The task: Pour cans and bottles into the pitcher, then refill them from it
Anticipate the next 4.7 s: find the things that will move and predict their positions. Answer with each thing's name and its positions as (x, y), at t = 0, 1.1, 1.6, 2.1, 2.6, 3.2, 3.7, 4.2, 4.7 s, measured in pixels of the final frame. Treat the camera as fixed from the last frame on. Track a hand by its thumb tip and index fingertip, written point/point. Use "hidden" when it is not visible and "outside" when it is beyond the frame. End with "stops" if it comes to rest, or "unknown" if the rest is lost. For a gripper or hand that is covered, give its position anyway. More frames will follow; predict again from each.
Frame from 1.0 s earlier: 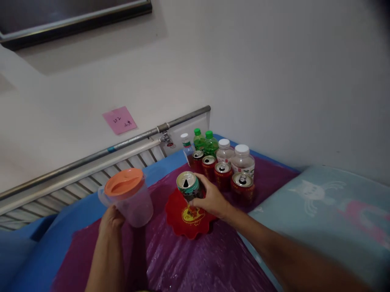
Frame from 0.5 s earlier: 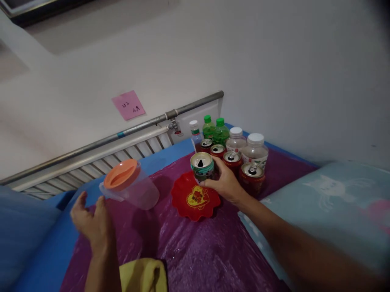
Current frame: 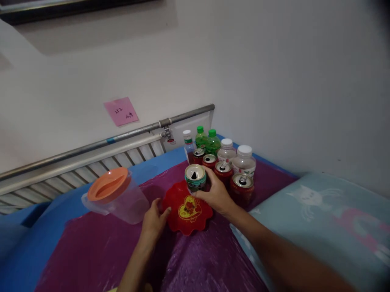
short teal can: (196, 178) (200, 181) (203, 180) stops
red scalloped plastic bowl: (188, 208) (172, 220) (172, 220) (171, 219) (174, 218) (179, 222) (173, 217) (172, 218) (171, 219)
left hand: (166, 206)/(161, 199) (147, 223)/(149, 214) (148, 221)/(150, 214) unknown
right hand: (194, 191)/(196, 166) (197, 191)/(200, 171) (194, 192)/(191, 173) (188, 192)/(189, 183) (192, 200)/(187, 190) (199, 201)/(190, 194) (194, 200)/(186, 197) (190, 201)/(186, 191) (190, 200)/(187, 192)

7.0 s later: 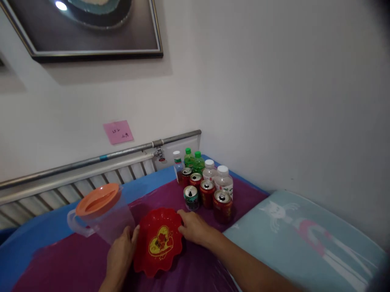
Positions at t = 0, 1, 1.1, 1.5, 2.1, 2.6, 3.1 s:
left hand: (136, 227)/(134, 236) outside outside outside outside outside outside
right hand: (181, 228)/(177, 220) outside outside outside outside outside outside

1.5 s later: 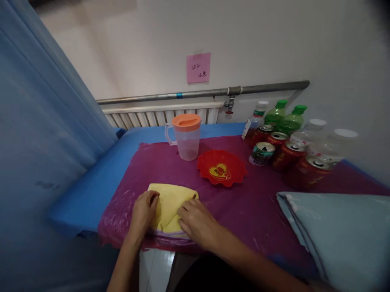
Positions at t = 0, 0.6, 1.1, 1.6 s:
left hand: (155, 196)/(158, 195) (155, 194)/(157, 195) (177, 228)/(184, 221) (184, 237)/(190, 233)
right hand: (180, 220)/(180, 222) (205, 227)/(202, 231) (198, 195)/(192, 194) (202, 190)/(197, 190)

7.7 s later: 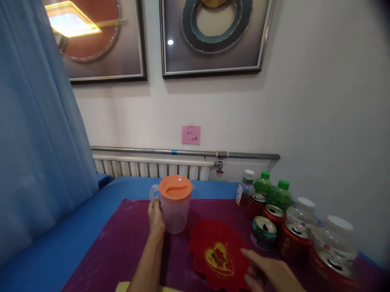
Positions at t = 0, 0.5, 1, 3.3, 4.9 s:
red scalloped plastic bowl: (219, 255) (219, 255) (219, 255) (219, 255) (227, 180)
clear plastic pitcher: (175, 208) (192, 225) (201, 256) (171, 211) (204, 234)
orange pitcher lid: (176, 187) (225, 233) (244, 285) outside hidden
left hand: (157, 194)/(159, 193) (175, 192)/(171, 199) (188, 205)/(180, 213) (158, 197)/(158, 198) (190, 201)/(192, 209)

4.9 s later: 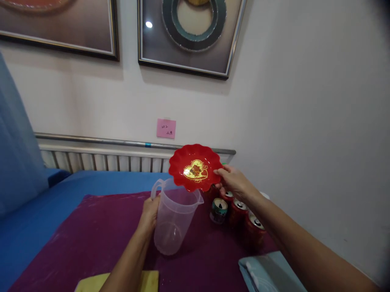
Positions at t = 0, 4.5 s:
red scalloped plastic bowl: (196, 168) (178, 184)
clear plastic pitcher: (174, 217) (195, 200)
left hand: (163, 190)/(164, 197) (164, 176)/(160, 174)
right hand: (215, 172)/(212, 170) (214, 181)/(200, 179)

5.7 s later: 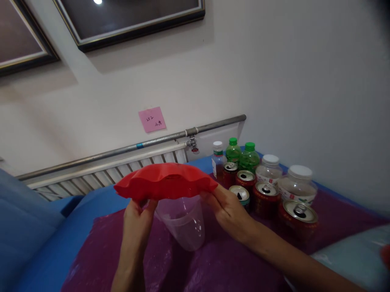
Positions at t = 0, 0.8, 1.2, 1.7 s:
left hand: (158, 190)/(151, 184) (157, 191)/(156, 191) stops

